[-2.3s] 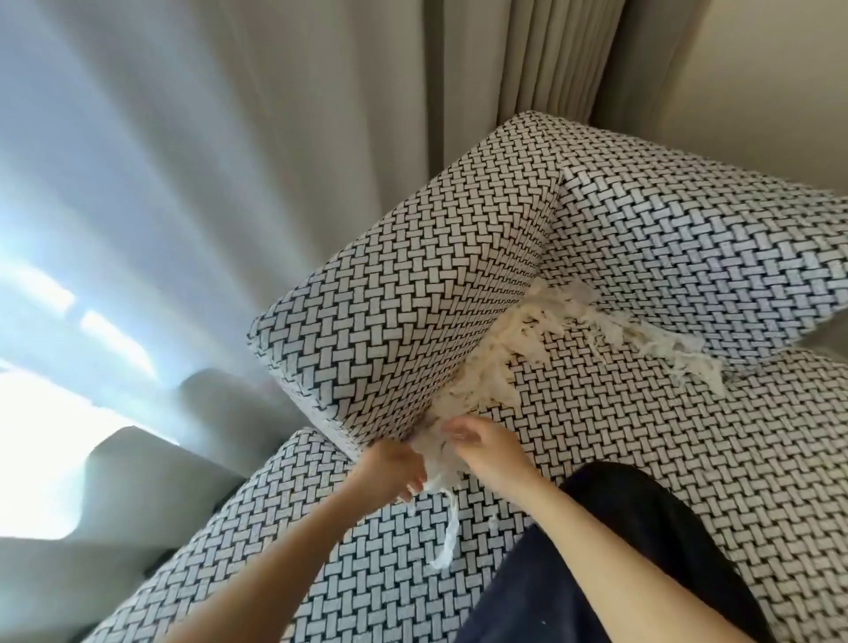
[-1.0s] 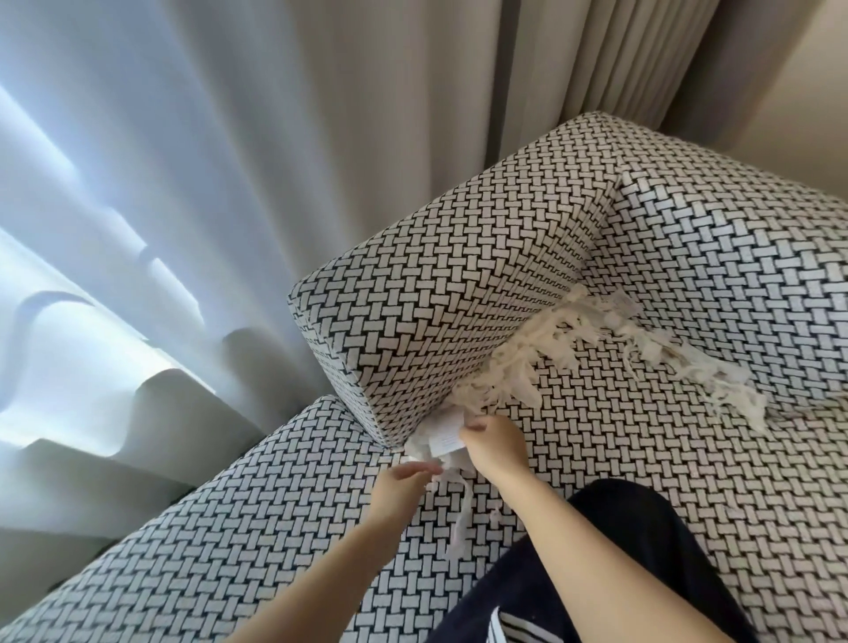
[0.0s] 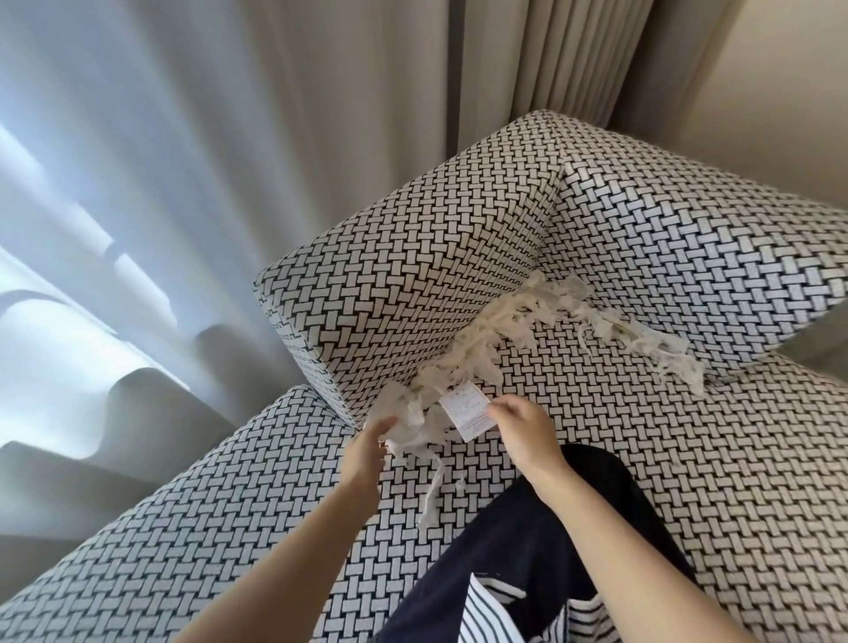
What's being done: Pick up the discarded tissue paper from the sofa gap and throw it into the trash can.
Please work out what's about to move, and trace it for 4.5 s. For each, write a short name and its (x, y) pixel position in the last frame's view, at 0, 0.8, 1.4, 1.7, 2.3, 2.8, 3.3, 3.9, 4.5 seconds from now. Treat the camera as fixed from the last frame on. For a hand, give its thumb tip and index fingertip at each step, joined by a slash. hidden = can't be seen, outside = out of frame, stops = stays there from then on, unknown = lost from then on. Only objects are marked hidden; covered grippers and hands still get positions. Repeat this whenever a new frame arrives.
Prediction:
small square white paper: (468, 411) (490, 417) (492, 413) (532, 409) outside outside outside hidden hidden
long white tissue piece: (395, 411) (410, 404) (426, 403) (437, 384) (805, 441) outside outside outside hidden
left hand: (400, 421)/(398, 428) (383, 427)/(394, 411) (387, 393)/(397, 374) (437, 355)/(436, 327) outside outside outside outside (550, 380)/(558, 375)
right hand: (489, 401)/(479, 408) (512, 410)/(502, 416) (514, 418)/(505, 420) (557, 416)/(548, 411) outside outside outside outside (621, 399)/(605, 394)

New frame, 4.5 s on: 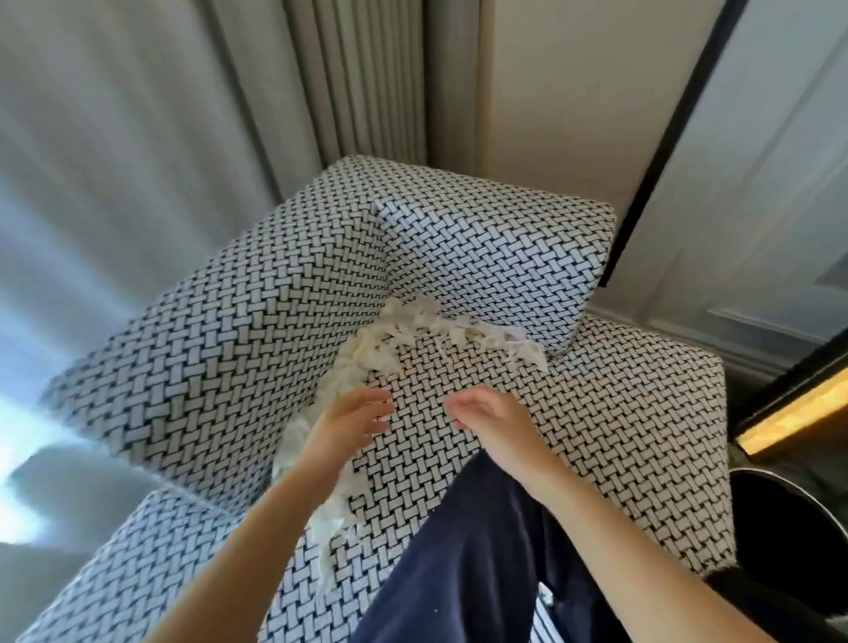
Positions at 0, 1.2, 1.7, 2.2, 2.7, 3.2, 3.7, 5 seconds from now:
large crumpled white tissue: hidden (324, 474) (357, 450) (404, 420) (441, 417) (627, 425) outside (797, 539)
small white tissue scrap: hidden hidden (315, 510) (308, 509) (310, 476) (518, 404) (728, 437) hidden
left hand: (388, 405)/(396, 398) (286, 533)/(296, 520) (331, 522)/(336, 497) (299, 538)/(305, 514) (310, 462)/(316, 446) (505, 380)/(508, 370) (703, 420)/(710, 422) (763, 460)/(763, 461)
right hand: (449, 404)/(439, 402) (335, 487)/(328, 478) (364, 419)/(354, 411) (413, 409)/(399, 372) (464, 390)/(462, 391) (662, 408)/(655, 413) outside outside

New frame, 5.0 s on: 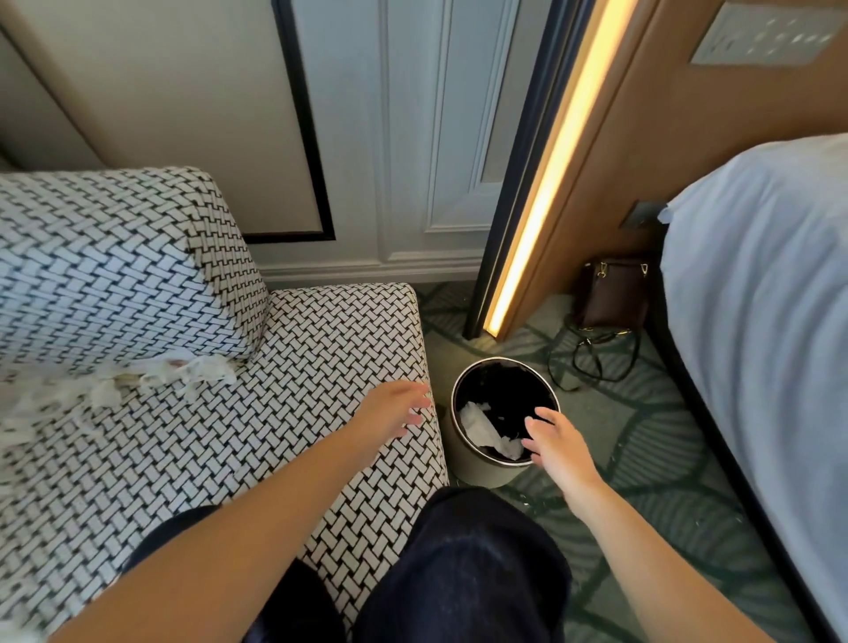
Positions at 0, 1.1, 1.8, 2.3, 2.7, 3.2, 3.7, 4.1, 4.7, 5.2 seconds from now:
thin white tissue strip: outside outside outside outside outside outside outside (178, 522) (520, 451) (550, 472)
flat white tissue piece: hidden outside outside outside outside outside outside (3, 524) (431, 379) (513, 386)
left hand: (422, 387)/(430, 384) outside outside outside outside outside outside outside (390, 405)/(388, 397) (488, 384)/(486, 389)
right hand: (526, 418)/(531, 407) outside outside outside outside outside outside (155, 504)/(167, 454) (520, 429)/(512, 418) (556, 448)/(547, 444)

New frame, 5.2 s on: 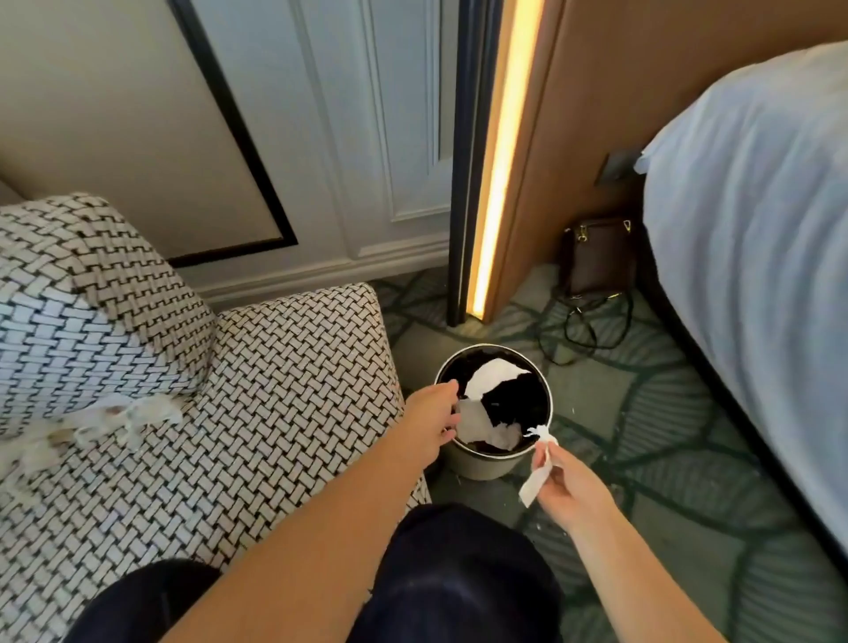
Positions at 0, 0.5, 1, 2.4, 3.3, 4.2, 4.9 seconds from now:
thin white tissue strip: (538, 468) (505, 417) (484, 454) hidden hidden hidden hidden
flat white tissue piece: (493, 377) (463, 404) stops
twisted white tissue wad: outside outside outside outside outside outside (294, 495)
torn white tissue piece: hidden hidden hidden outside outside outside (41, 582)
left hand: (456, 384)/(456, 389) (415, 415)/(426, 412) (356, 426)/(373, 419) outside outside outside (43, 598)/(54, 560)
right hand: (540, 442)/(532, 437) (553, 396)/(529, 398) (515, 387)/(501, 385) outside outside outside (281, 484)/(295, 451)

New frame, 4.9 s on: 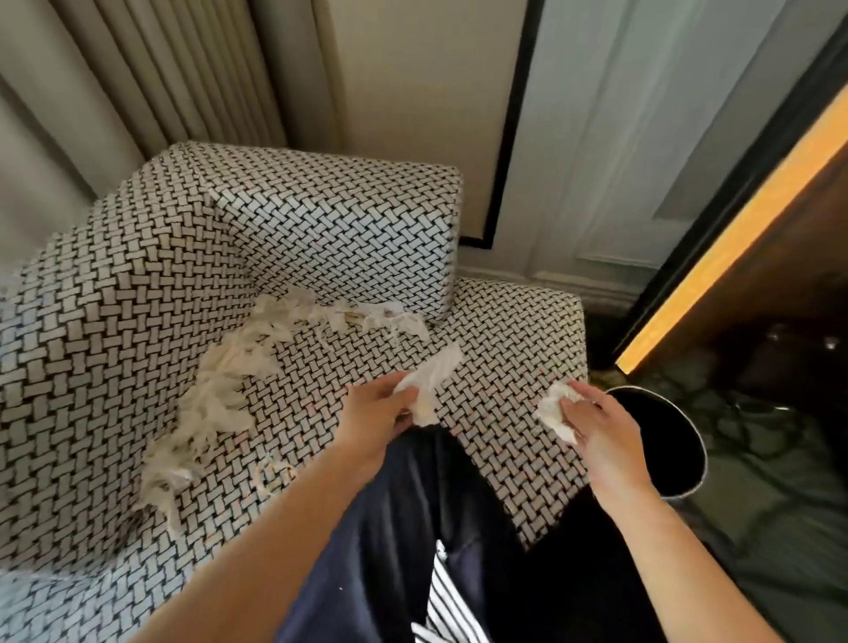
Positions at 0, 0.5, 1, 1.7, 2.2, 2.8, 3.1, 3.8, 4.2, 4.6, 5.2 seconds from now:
twisted white tissue wad: (558, 411) (725, 477) (733, 514) (669, 442) hidden hidden hidden hidden hidden hidden hidden
torn white tissue piece: (429, 381) (609, 409) (716, 413) (672, 427) hidden hidden hidden hidden hidden hidden hidden
tiny white tissue shred: (272, 475) (272, 475) (272, 475) (272, 475) (272, 475) (272, 475) (272, 475) (274, 478) (261, 467) (270, 433) (272, 434)
left hand: (415, 392)/(419, 376) (594, 418)/(588, 404) (709, 406)/(674, 389) (621, 397)/(622, 399) (498, 355)/(518, 349) (234, 420)/(251, 408) (189, 484)/(203, 474) (151, 516)/(157, 506) (178, 468)/(180, 468) (186, 440)/(184, 445) (180, 459)/(176, 461)
right hand: (563, 397)/(565, 383) (721, 469)/(716, 463) (727, 506)/(724, 504) (748, 449)/(738, 457) (651, 387)/(639, 380) (323, 403)/(320, 400) (266, 483)/(257, 466) (279, 529)/(281, 486) (263, 486)/(254, 482) (300, 425)/(272, 442) (298, 423)/(271, 440)

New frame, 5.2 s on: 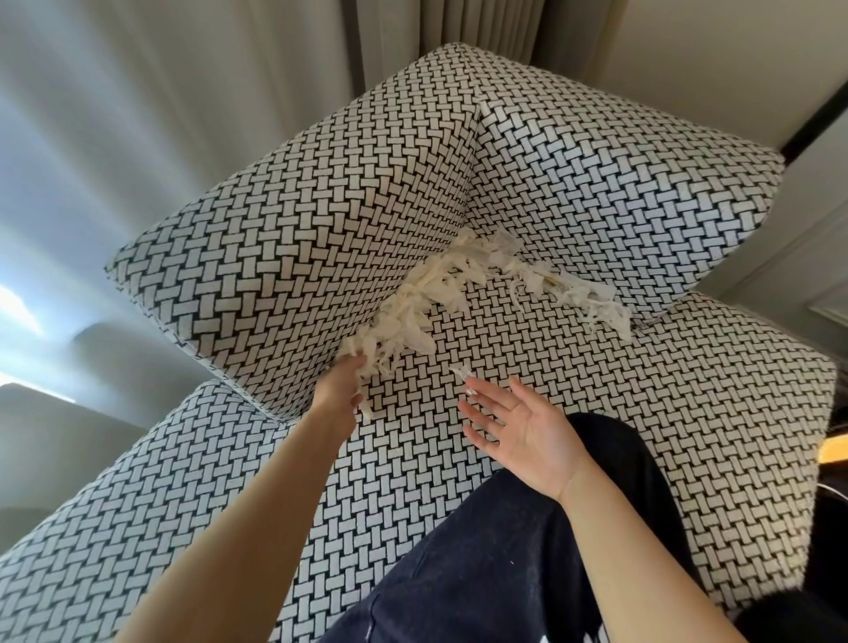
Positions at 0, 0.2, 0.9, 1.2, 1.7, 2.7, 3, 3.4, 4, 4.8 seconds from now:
long ragged white tissue: hidden hidden (377, 336) (390, 346) (414, 402) (421, 429) (425, 433) (461, 401) (512, 383) (788, 413)
ragged white tissue scrap: hidden hidden hidden hidden hidden hidden hidden (428, 426) (440, 412) (669, 339)
left hand: (367, 360)/(362, 359) (386, 346)/(384, 347) (381, 344)/(377, 346) (404, 363)/(405, 352) (405, 451)/(424, 437) (414, 489)/(432, 482) (406, 477)/(403, 465) (406, 446)/(407, 404) (436, 415)/(439, 386) (649, 392)/(670, 358)
right hand: (503, 379)/(464, 382) (503, 379)/(464, 382) (503, 378)/(467, 379) (503, 378)/(468, 380) (497, 382)/(467, 382) (424, 471)/(416, 462) (437, 452)/(440, 442) (484, 405)/(491, 400) (529, 388)/(516, 377) (811, 428)/(792, 409)

